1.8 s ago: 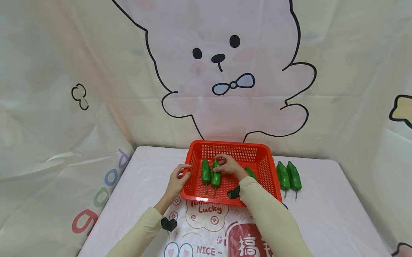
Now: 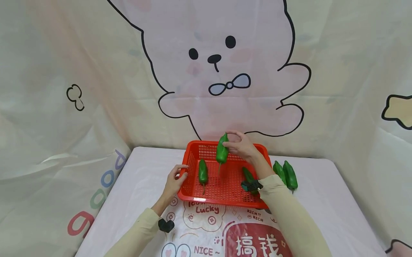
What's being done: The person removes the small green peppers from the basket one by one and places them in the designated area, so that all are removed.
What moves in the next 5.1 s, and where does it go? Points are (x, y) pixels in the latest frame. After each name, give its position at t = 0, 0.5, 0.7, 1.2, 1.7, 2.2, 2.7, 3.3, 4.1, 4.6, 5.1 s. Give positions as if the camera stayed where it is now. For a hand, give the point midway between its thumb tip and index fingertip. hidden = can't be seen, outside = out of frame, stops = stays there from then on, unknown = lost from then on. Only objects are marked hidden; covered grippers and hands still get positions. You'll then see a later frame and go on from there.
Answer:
green pepper: (223, 150) (226, 152) (228, 152) (239, 153) (250, 155) (263, 159) (273, 163) (287, 168) (304, 173) (307, 177) (305, 177)
right hand: (228, 138) (232, 140) (234, 140) (246, 141) (257, 142) (269, 146) (280, 150) (293, 156) (308, 163) (310, 168) (307, 169)

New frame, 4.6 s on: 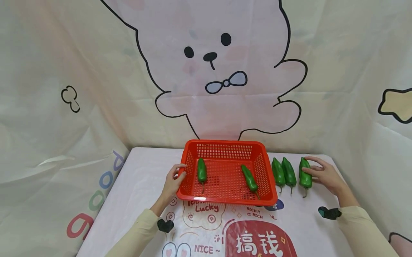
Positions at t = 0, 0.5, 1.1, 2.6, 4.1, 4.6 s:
right hand: (308, 164) (306, 165) (304, 165) (285, 149) (233, 142) (221, 147)

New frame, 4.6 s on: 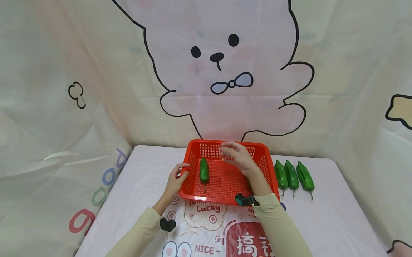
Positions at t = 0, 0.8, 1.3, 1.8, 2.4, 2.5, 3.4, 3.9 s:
right hand: (225, 147) (211, 153) (206, 158) (206, 162) (202, 165) (203, 165) (206, 164) (208, 160)

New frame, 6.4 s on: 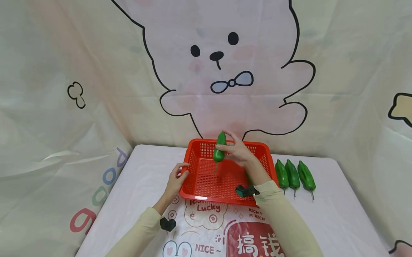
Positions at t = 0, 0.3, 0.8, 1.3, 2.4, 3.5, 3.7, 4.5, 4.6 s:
green pepper: (220, 148) (225, 147) (236, 150) (247, 153) (275, 161) (309, 165) (315, 167) (321, 176) (321, 177)
right hand: (223, 139) (229, 138) (240, 140) (252, 144) (280, 156) (315, 162) (322, 165) (325, 173) (325, 173)

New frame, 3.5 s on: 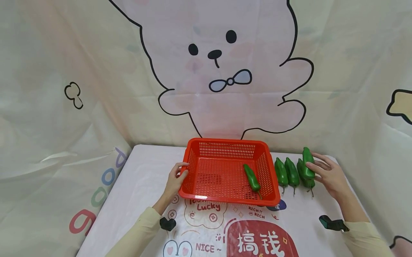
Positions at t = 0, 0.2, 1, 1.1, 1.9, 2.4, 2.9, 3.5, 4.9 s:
green pepper: (308, 163) (314, 165) (320, 174) (320, 175) (316, 175) (320, 177) stops
right hand: (314, 160) (321, 162) (324, 171) (324, 171) (322, 171) (326, 167) (321, 160) (306, 153) (244, 143)

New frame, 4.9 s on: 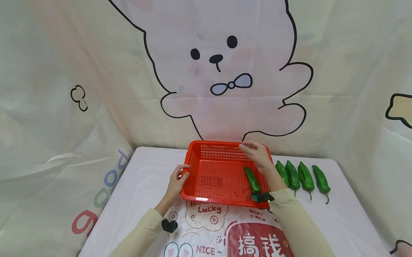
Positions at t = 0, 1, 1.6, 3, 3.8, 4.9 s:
green pepper: (252, 180) (252, 180) (251, 181) (237, 178) (238, 178) (227, 173)
right hand: (244, 145) (240, 158) (243, 165) (236, 162) (235, 169) (234, 163)

